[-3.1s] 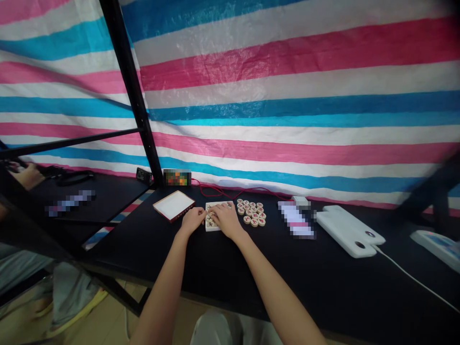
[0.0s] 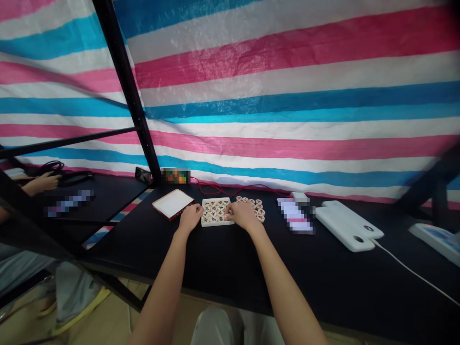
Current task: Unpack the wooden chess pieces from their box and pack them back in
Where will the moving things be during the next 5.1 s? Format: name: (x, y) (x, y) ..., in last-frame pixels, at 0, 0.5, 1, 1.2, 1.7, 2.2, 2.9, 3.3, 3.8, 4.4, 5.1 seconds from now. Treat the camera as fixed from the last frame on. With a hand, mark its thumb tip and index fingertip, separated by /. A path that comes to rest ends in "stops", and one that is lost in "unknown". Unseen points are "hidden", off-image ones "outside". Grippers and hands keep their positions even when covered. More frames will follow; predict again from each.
round wooden chess piece: (229, 217) (230, 217) (230, 220) (231, 221) (229, 222) (228, 221) (238, 216) (241, 221) stops
right hand: (224, 215)/(228, 215) (230, 218)/(233, 217) (230, 223)/(233, 219) (231, 224)/(232, 221) (231, 225)/(229, 221) (231, 226)/(227, 221) (238, 216)/(236, 215) (243, 222)/(238, 217) (236, 218)/(233, 214) (215, 223)/(212, 221) (222, 225)/(221, 221)

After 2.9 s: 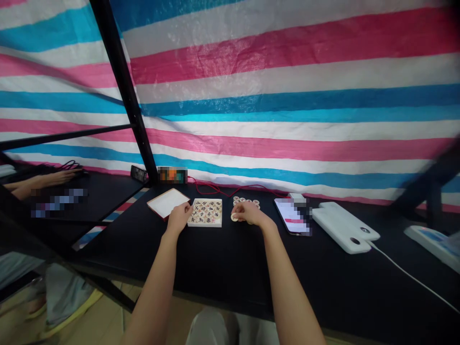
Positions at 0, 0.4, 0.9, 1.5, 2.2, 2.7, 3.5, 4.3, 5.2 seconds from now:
round wooden chess piece: (210, 219) (210, 219) (210, 219) (210, 219) (218, 220) (236, 222) (243, 223) stops
round wooden chess piece: (202, 219) (202, 219) (202, 219) (202, 219) (202, 219) (202, 219) (202, 219) (203, 220) (253, 222)
right hand: (235, 217)/(233, 216) (240, 223)/(235, 218) (233, 219)/(230, 214) (211, 224)/(208, 222) (219, 226)/(218, 222) (235, 220)/(233, 214) (243, 222)/(239, 217) (211, 223)/(204, 222) (258, 226)/(256, 218)

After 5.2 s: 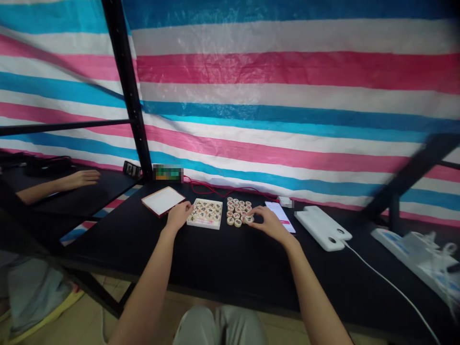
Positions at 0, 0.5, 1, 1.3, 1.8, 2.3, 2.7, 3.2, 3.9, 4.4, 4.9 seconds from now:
round wooden chess piece: (194, 218) (194, 218) (194, 218) (194, 218) (198, 218) (201, 217) (203, 214) (259, 223) (252, 226) hidden hidden
right hand: (251, 225)/(249, 218) (250, 227)/(247, 221) (246, 227)/(242, 217) (210, 218)/(206, 213) (200, 222)/(194, 217) (204, 221)/(200, 216) (204, 218)/(202, 210) (261, 228)/(258, 222) (256, 230)/(252, 219) (218, 218)/(217, 213) (220, 213)/(220, 208)

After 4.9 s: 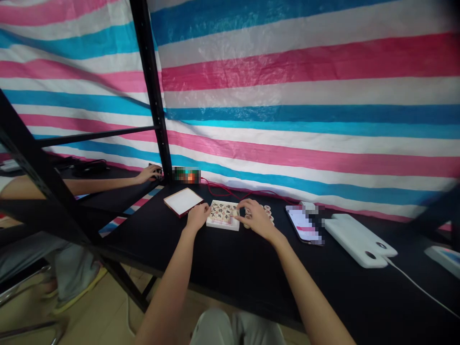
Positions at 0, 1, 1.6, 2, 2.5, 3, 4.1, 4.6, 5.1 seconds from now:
round wooden chess piece: (236, 214) (247, 229) stops
round wooden chess piece: (226, 216) (226, 216) (226, 216) (229, 216) (237, 215) (253, 234) stops
right hand: (238, 216)/(238, 211) (248, 232)/(246, 228) (250, 233)/(249, 231) (233, 222)/(230, 217) (237, 220)/(235, 213) (257, 239)/(252, 230) (254, 230)/(249, 222) unknown

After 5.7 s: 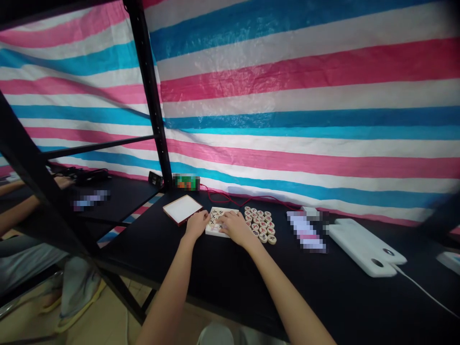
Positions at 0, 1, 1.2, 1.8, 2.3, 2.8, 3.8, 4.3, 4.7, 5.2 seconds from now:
round wooden chess piece: (220, 222) (261, 242) stops
round wooden chess piece: (213, 220) (213, 220) (213, 220) (213, 220) (214, 222) (217, 223) (272, 246) (270, 244) (270, 244) hidden
right hand: (220, 231)/(218, 224) (264, 246)/(261, 238) (267, 248)/(263, 241) (223, 227)/(216, 219) (213, 227)/(211, 222) (217, 230)/(217, 223) (274, 248)/(272, 246) (252, 224)/(249, 222) (233, 217)/(233, 216) (235, 219)/(235, 214)

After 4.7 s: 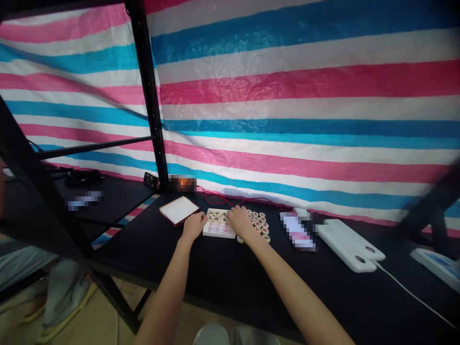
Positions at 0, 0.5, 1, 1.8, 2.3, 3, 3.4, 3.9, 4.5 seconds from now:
round wooden chess piece: (230, 218) (232, 219) (232, 219) (267, 251) (266, 250) (266, 246) (266, 246) hidden hidden
round wooden chess piece: (224, 218) (224, 218) (224, 218) (224, 218) (224, 218) (224, 218) (224, 217) (230, 216) (254, 251)
right hand: (230, 218)/(230, 217) (232, 220)/(232, 215) (232, 221)/(232, 219) (270, 255)/(269, 250) (262, 245)/(257, 244) (225, 223)/(226, 218) (224, 221)/(223, 215) (230, 218)/(229, 213) (256, 254)/(252, 247)

